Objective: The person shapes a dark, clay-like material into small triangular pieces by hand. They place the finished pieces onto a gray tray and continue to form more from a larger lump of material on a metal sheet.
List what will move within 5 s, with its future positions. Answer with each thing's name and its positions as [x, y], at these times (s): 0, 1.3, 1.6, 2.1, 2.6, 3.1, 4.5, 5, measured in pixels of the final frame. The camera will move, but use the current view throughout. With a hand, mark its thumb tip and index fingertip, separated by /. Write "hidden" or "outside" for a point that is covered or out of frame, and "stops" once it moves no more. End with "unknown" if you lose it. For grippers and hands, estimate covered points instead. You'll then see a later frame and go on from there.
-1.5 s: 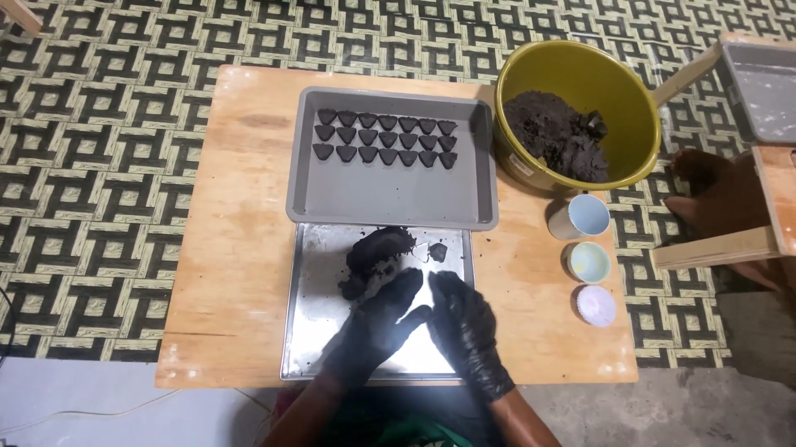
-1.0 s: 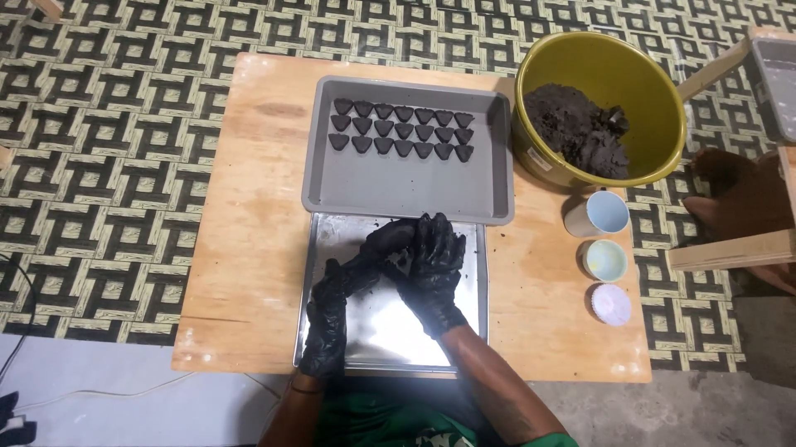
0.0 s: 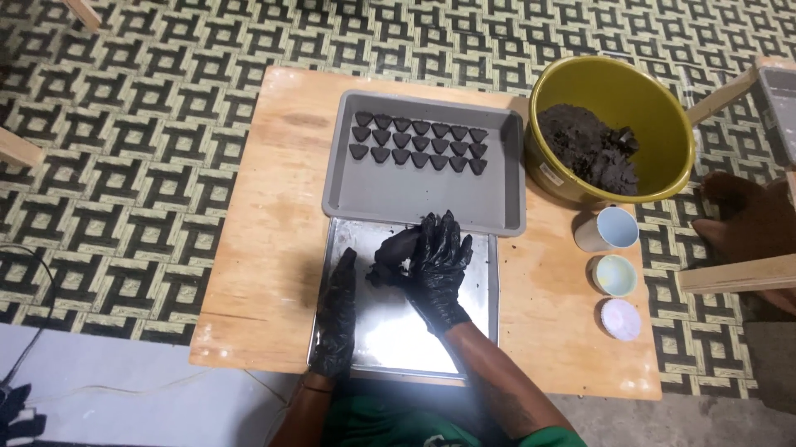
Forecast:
dark clay lump: [396, 251] [409, 243] [410, 242] [407, 243] stops
left hand: [352, 279]/[353, 261] [376, 238]/[413, 233] [375, 223]/[421, 220] [397, 247]/[382, 213] [379, 247]/[383, 227] [358, 245]/[355, 222] [404, 273]/[397, 243] [387, 258]/[379, 221]
right hand: [384, 274]/[425, 220] [417, 284]/[433, 257] [429, 264]/[466, 239] [409, 257]/[436, 225] [417, 268]/[443, 228] [409, 270]/[434, 220] [393, 254]/[420, 226] [396, 277]/[429, 227]

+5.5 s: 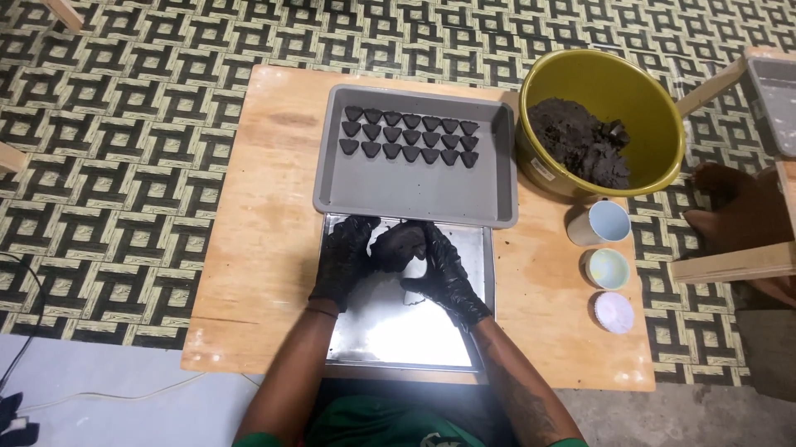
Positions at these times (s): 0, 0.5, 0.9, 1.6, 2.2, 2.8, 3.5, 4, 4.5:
left hand: [388, 241]/[383, 215] [407, 277]/[385, 227] [408, 259]/[380, 225] [406, 286]/[386, 236] [415, 261]/[385, 226] [402, 265]/[388, 230] [399, 269]/[391, 235] [406, 264]/[396, 233] [408, 256]/[392, 231]
right hand: [398, 287]/[424, 229] [405, 284]/[423, 237] [420, 256]/[432, 219] [399, 248]/[418, 228] [460, 256]/[467, 239] [412, 254]/[452, 224] [404, 278]/[423, 276] [418, 274]/[425, 278] [402, 269]/[415, 260]

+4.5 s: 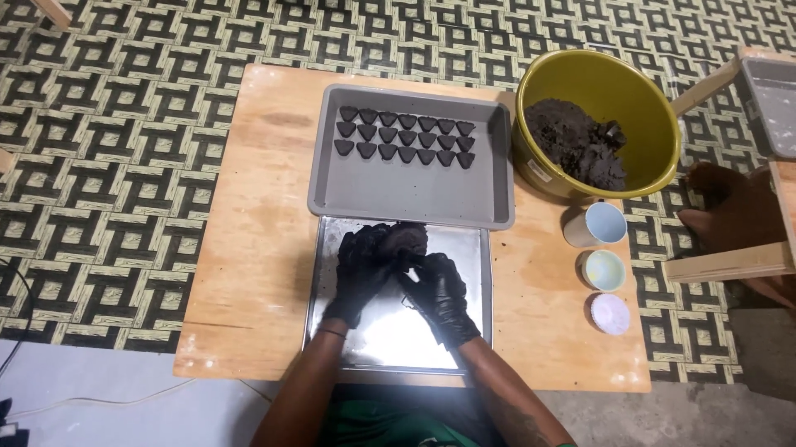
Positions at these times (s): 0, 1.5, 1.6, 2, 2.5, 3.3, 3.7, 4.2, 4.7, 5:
small triangular metal mold: [408, 302] [408, 302] [408, 302] [408, 302] [408, 302] [408, 302] [408, 302] [423, 312] [424, 315] [423, 308]
small dark clay piece: hidden hidden hidden hidden hidden hidden hidden [443, 300] [428, 300] [427, 295]
left hand: [404, 256]/[388, 231] [392, 255]/[388, 231] [390, 259]/[387, 231] [370, 260]/[386, 254] [388, 270]/[376, 249] [388, 270]/[376, 248] [362, 270]/[357, 259] [433, 288]/[407, 301] [413, 302]/[412, 300] [406, 309]/[411, 307]
right hand: [398, 271]/[410, 261] [416, 275]/[419, 268] [449, 265]/[442, 260] [470, 264]/[459, 261] [432, 278]/[437, 243] [470, 275]/[460, 256] [498, 270]/[485, 298] [448, 298]/[449, 283] [425, 302]/[429, 298] [424, 299]/[428, 287]

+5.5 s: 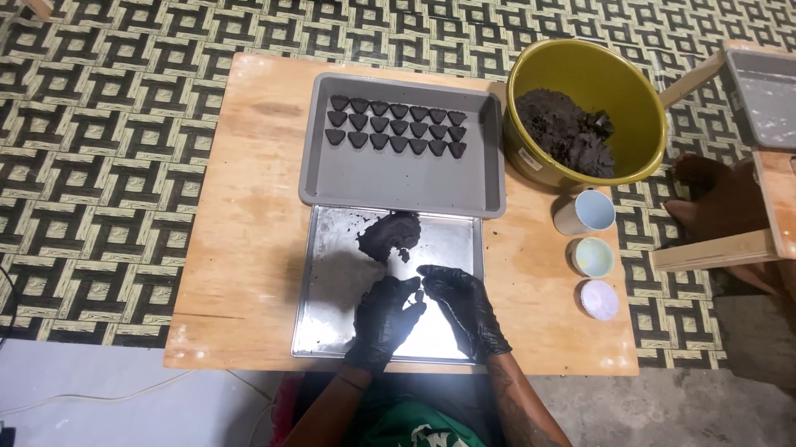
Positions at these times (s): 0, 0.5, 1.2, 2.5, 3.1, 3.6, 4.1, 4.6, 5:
small triangular metal mold: [415, 294] [410, 291] [410, 288] [408, 284] [408, 284] [407, 279] [405, 282] stops
small dark clay piece: [427, 276] [414, 272] [423, 270] [418, 264] [413, 265] stops
left hand: [424, 298]/[419, 284] [421, 296]/[412, 267] [411, 293]/[413, 258] [416, 277]/[403, 269] [427, 282]/[412, 274] [416, 277]/[417, 268] [414, 278]/[404, 269] [411, 279]/[410, 272] [415, 289]/[408, 267]
right hand: [424, 274]/[422, 264] [408, 279]/[411, 267] [424, 263]/[424, 256] [418, 267]/[417, 258] [415, 263]/[417, 260] [426, 253]/[424, 244] [410, 274]/[408, 271] [429, 248]/[420, 249] [418, 265]/[413, 256]

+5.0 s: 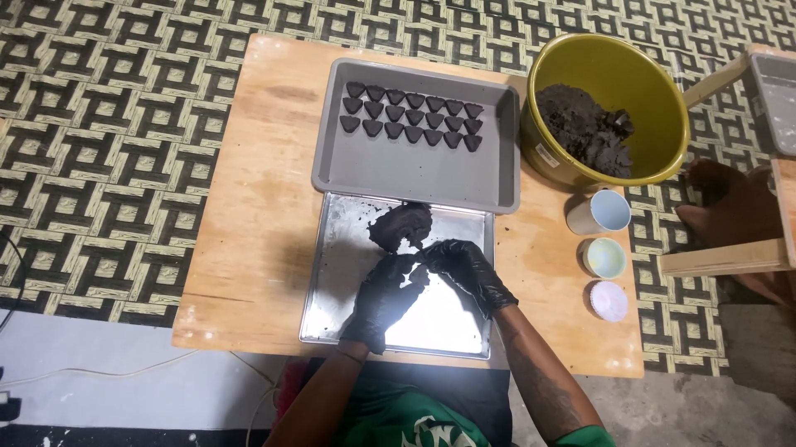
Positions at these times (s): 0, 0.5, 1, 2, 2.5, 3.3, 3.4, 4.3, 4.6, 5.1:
left hand: [423, 282]/[417, 259] [415, 275]/[414, 264] [421, 284]/[414, 277] [410, 273]/[410, 268] [414, 292]/[414, 268] [421, 294]/[418, 264] [419, 292]/[416, 264] [409, 290]/[413, 275] [412, 287]/[414, 271] [411, 281]/[409, 270]
right hand: [427, 258]/[422, 249] [416, 260]/[416, 260] [429, 247]/[425, 243] [437, 272]/[440, 256] [401, 303]/[421, 251] [404, 314]/[418, 263] [403, 312]/[417, 262] [403, 291]/[417, 246] [403, 291]/[414, 246] [398, 308]/[406, 255]

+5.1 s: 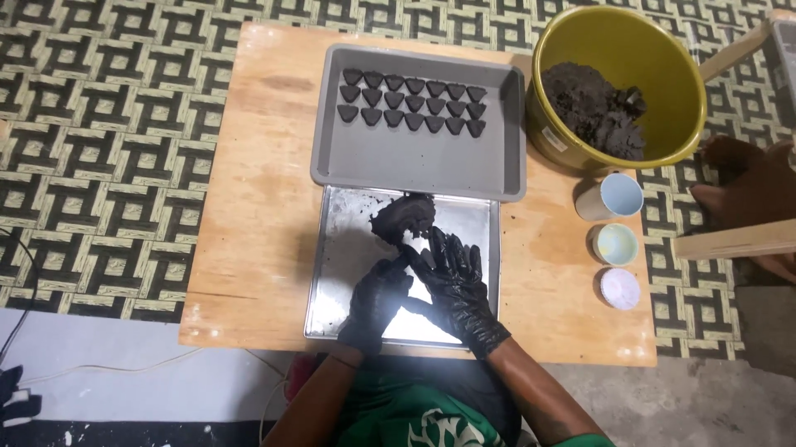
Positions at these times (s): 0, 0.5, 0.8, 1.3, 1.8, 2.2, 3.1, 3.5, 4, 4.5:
left hand: [413, 274]/[411, 264] [411, 278]/[409, 266] [410, 278]/[406, 265] [415, 280]/[408, 257] [415, 275]/[405, 267] [409, 266]/[400, 283] [414, 267]/[405, 255] [420, 275]/[417, 264] [395, 258]/[393, 281] [397, 265]/[389, 273]
right hand: [400, 302]/[406, 249] [404, 294]/[415, 237] [407, 289]/[418, 235] [418, 276]/[442, 240] [405, 290]/[415, 249] [403, 288]/[413, 243] [407, 275]/[420, 230] [419, 276]/[440, 242] [403, 288]/[419, 240] [396, 298]/[405, 248]

